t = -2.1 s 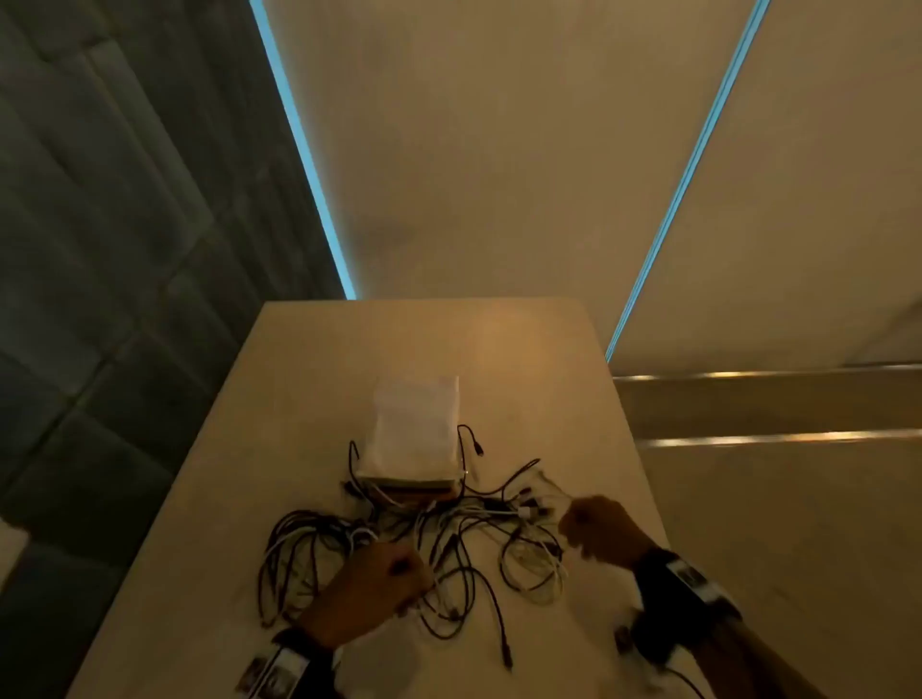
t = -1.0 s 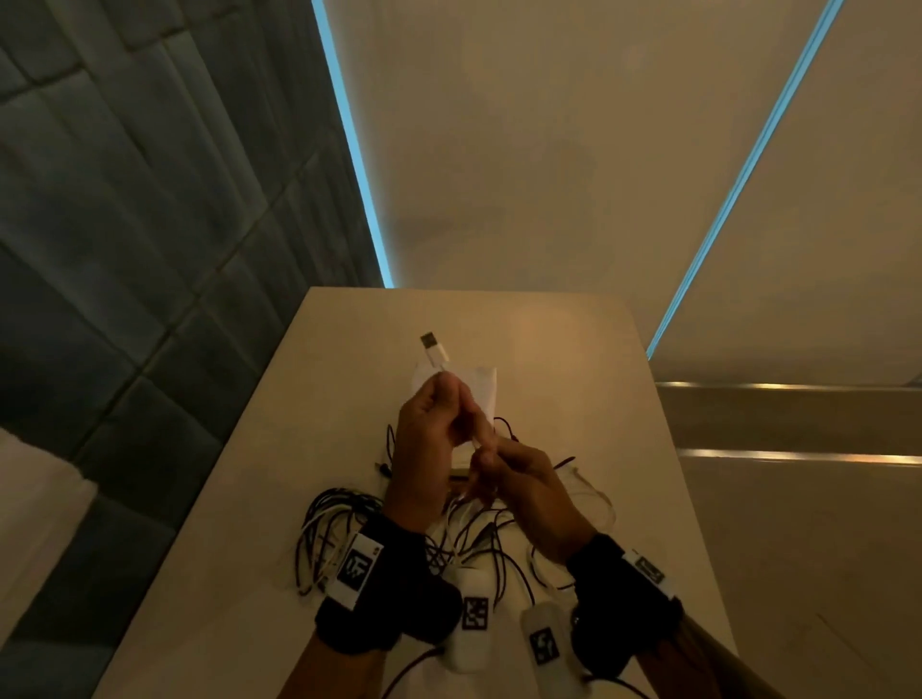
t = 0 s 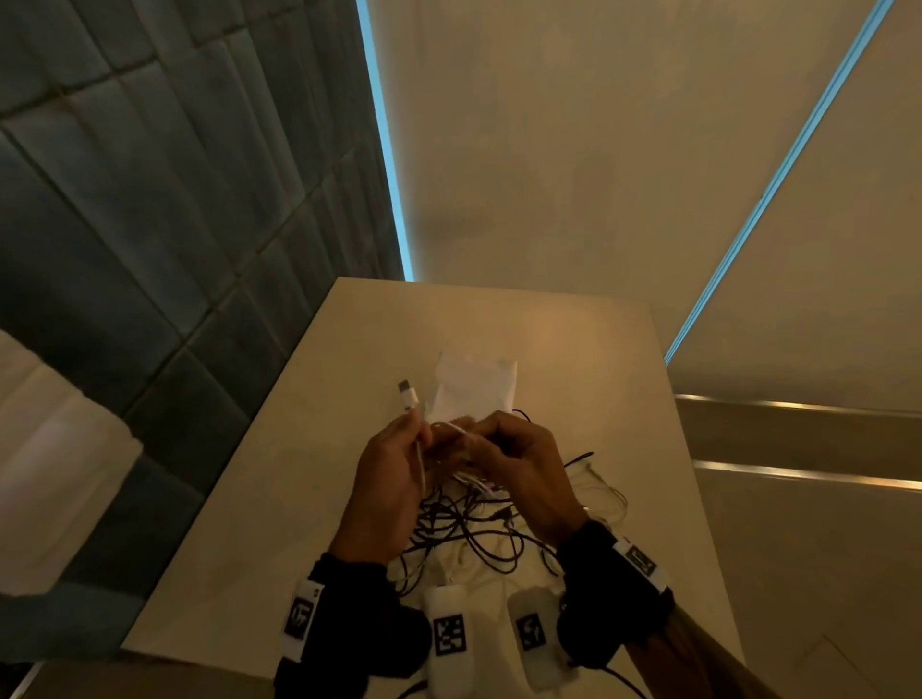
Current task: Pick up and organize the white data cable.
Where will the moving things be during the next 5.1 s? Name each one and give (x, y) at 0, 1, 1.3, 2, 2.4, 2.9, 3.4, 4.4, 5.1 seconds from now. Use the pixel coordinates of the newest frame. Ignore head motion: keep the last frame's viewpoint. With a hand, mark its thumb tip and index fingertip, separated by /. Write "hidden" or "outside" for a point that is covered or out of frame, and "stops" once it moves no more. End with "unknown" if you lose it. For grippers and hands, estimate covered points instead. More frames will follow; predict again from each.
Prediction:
white USB data cable: (449, 428) (447, 456) (446, 385) (444, 460) (433, 464) (434, 401) (447, 456) (409, 423) (428, 436)
left hand: (416, 408)/(432, 439) (374, 352)/(394, 384) (396, 382)/(411, 406) (400, 371)/(414, 403) (363, 370)/(376, 402) (389, 392)/(404, 418) (399, 371)/(411, 403) (365, 378)/(386, 402) (378, 361)/(388, 391)
right hand: (465, 436)/(462, 448) (497, 478)/(486, 492) (479, 402)/(473, 417) (469, 476)/(470, 504) (473, 481)/(472, 505) (458, 413)/(458, 426) (468, 459)/(465, 484) (436, 399)/(435, 416) (452, 445)/(469, 476)

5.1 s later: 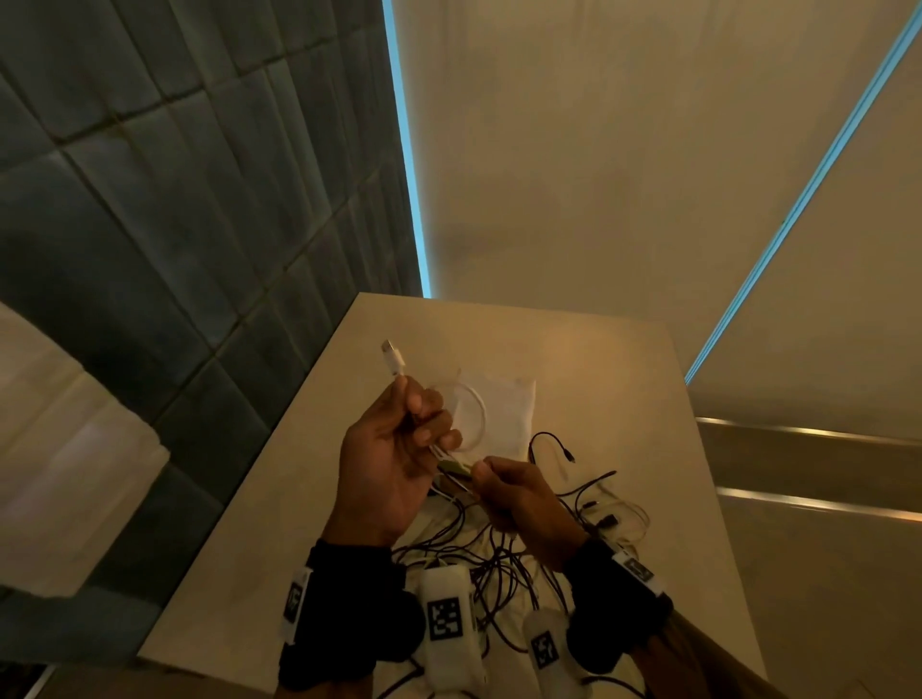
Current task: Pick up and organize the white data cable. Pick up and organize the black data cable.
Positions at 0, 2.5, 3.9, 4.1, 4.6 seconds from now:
white USB data cable: (449, 454) hidden (518, 528) (510, 543) (458, 531)
black data cable with small plug: hidden (614, 632) (523, 446) (492, 425) (485, 481)

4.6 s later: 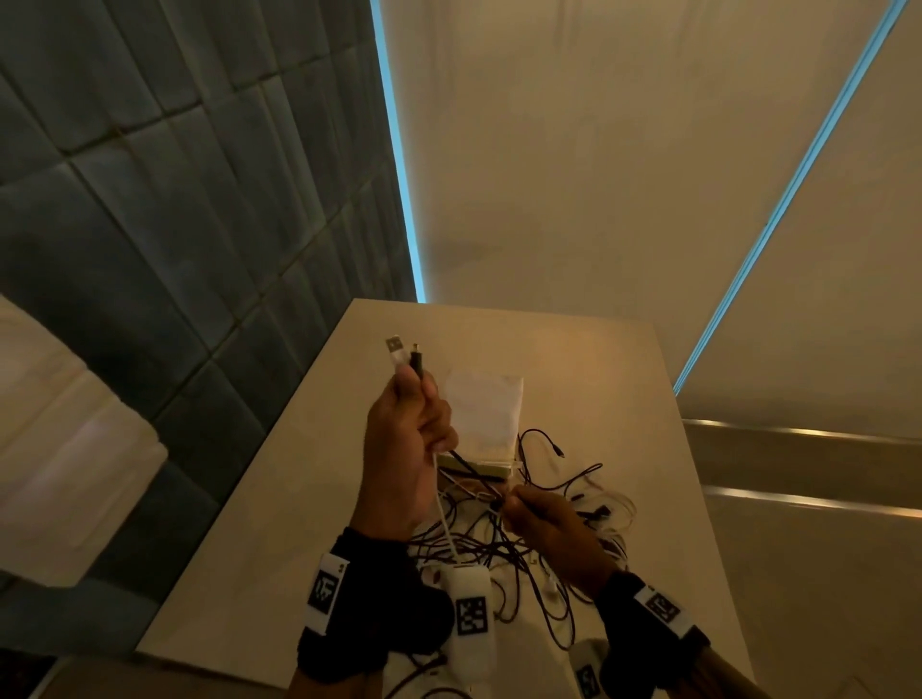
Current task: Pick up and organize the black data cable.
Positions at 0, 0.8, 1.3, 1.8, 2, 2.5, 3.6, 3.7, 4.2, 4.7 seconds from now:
white USB data cable: (439, 504) (424, 482) (435, 480) (410, 486) (411, 493) (442, 477) (410, 481) (419, 479) (431, 481) (418, 482)
black data cable with small plug: (473, 471) (456, 403) (460, 422) (423, 420) (461, 429) (460, 399) (445, 394) (447, 390) (460, 395) (442, 398)
left hand: (412, 367)/(435, 397) (411, 383)/(430, 408) (392, 366)/(403, 383) (356, 368)/(374, 387) (373, 380)/(389, 399) (409, 372)/(428, 395) (389, 387)/(402, 404) (404, 384)/(419, 402) (397, 365)/(412, 387) (379, 371)/(389, 392)
right hand: (506, 497)/(502, 523) (471, 411)/(474, 428) (485, 475)/(494, 500) (492, 493)/(487, 510) (501, 429)/(499, 447) (458, 437)/(470, 447) (484, 394)/(485, 410) (466, 399)/(471, 412) (476, 449)/(480, 478) (489, 483)/(487, 504)

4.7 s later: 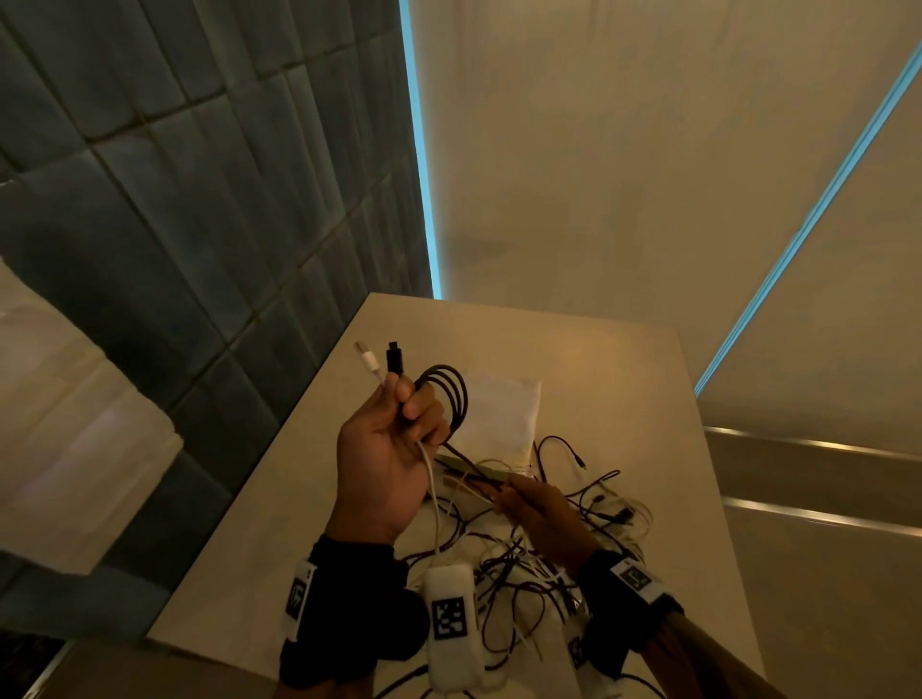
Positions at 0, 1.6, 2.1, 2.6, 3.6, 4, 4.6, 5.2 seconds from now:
white USB data cable: (434, 493) (466, 495) (512, 521) (563, 549) (614, 556) (547, 541) (518, 502) (518, 504)
black data cable with small plug: (458, 401) (509, 428) (552, 488) (608, 565) (623, 558) (593, 579) (568, 554) (580, 560)
left hand: (397, 375)/(407, 399) (463, 392)/(475, 421) unknown
right hand: (503, 491)/(500, 513) (575, 496)/(582, 532) unknown

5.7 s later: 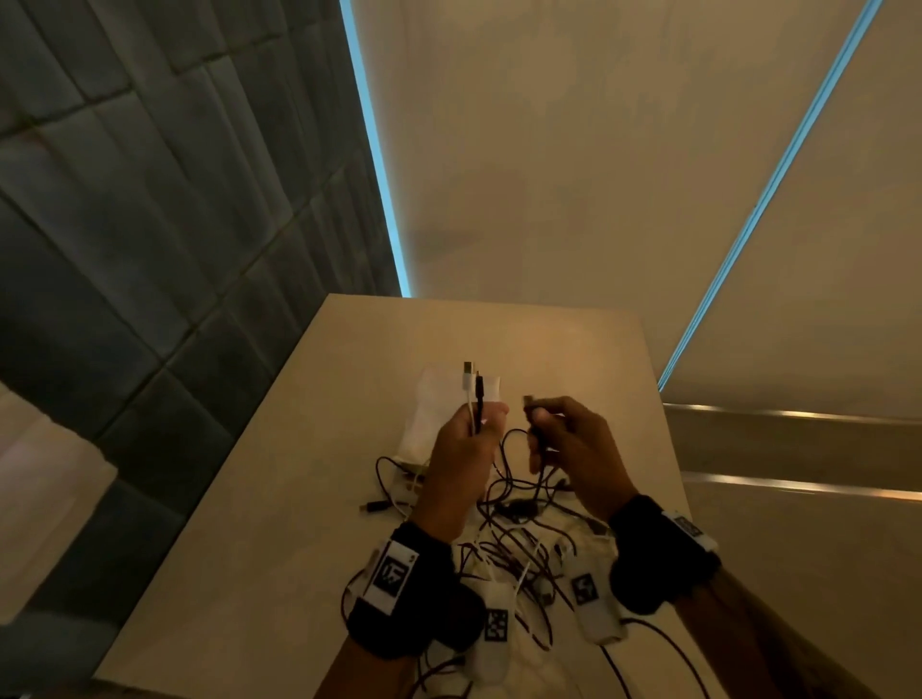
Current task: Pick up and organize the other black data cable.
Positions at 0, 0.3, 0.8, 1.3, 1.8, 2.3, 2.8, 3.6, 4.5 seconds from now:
white USB data cable: (484, 519) (471, 500) (450, 501) (429, 515) (433, 494) (424, 514) (397, 511) (413, 511) (407, 466)
black data cable with small plug: (480, 404) (448, 384) (447, 482) (435, 504) (425, 439) (443, 518) (424, 520) (435, 513) (392, 388)
black data cable with USB plug: (540, 447) (484, 425) (469, 473) (458, 483) (467, 413) (435, 434) (422, 458) (441, 427) (416, 425)
left hand: (498, 407)/(512, 414) (463, 401)/(483, 406) (407, 377)/(429, 405) (382, 382)/(400, 410) (416, 393)/(428, 424) (364, 384)/(376, 402) (371, 400)/(382, 423) (368, 382)/(381, 407) (389, 385)/(403, 410)
right hand: (538, 414)/(531, 417) (501, 436)/(501, 452) (491, 478)/(487, 503) (503, 503)/(500, 527) (464, 459)/(466, 478) (479, 506)/(478, 535) (503, 462)/(503, 487) (466, 492)/(460, 515) (423, 457)/(438, 466)

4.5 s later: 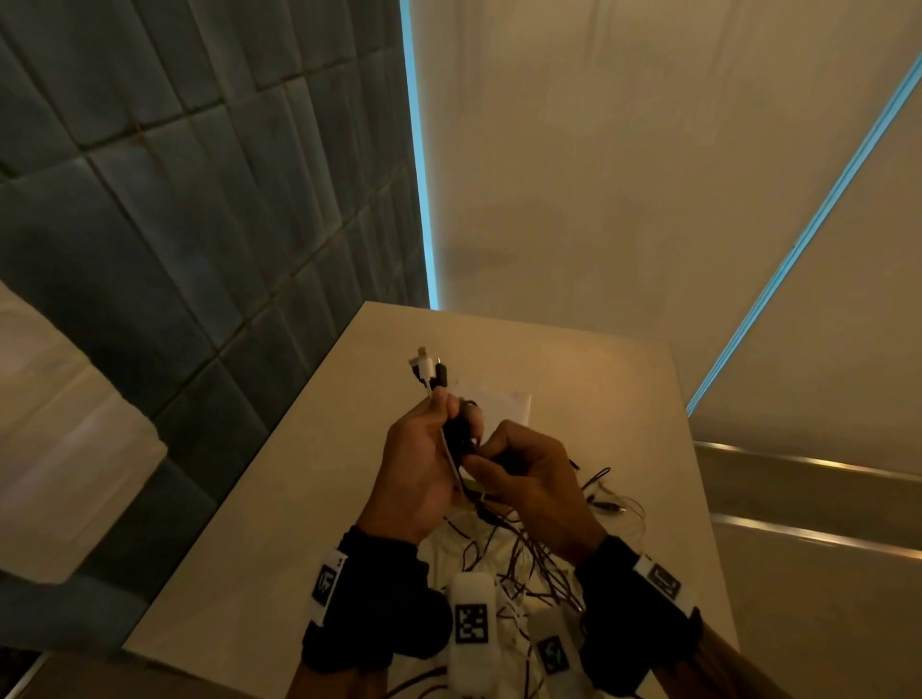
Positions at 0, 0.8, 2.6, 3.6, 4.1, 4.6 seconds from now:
white USB data cable: (454, 468) (441, 500) (537, 519) (580, 544) (542, 526) (496, 558)
black data cable with small plug: (445, 392) (470, 525) (621, 564) (620, 577) (587, 558) (529, 584)
black data cable with USB plug: (464, 429) (450, 435) (581, 456) (694, 463) (602, 569) (538, 601)
left hand: (441, 389)/(455, 414) (401, 378)/(418, 405) (523, 394)/(538, 424) (548, 405)/(577, 438) (439, 358)/(453, 391) (501, 426)/(509, 455)
right hand: (469, 461)/(483, 471) (503, 510)/(505, 535) (784, 598)/(739, 565) (666, 511)/(635, 495) unknown

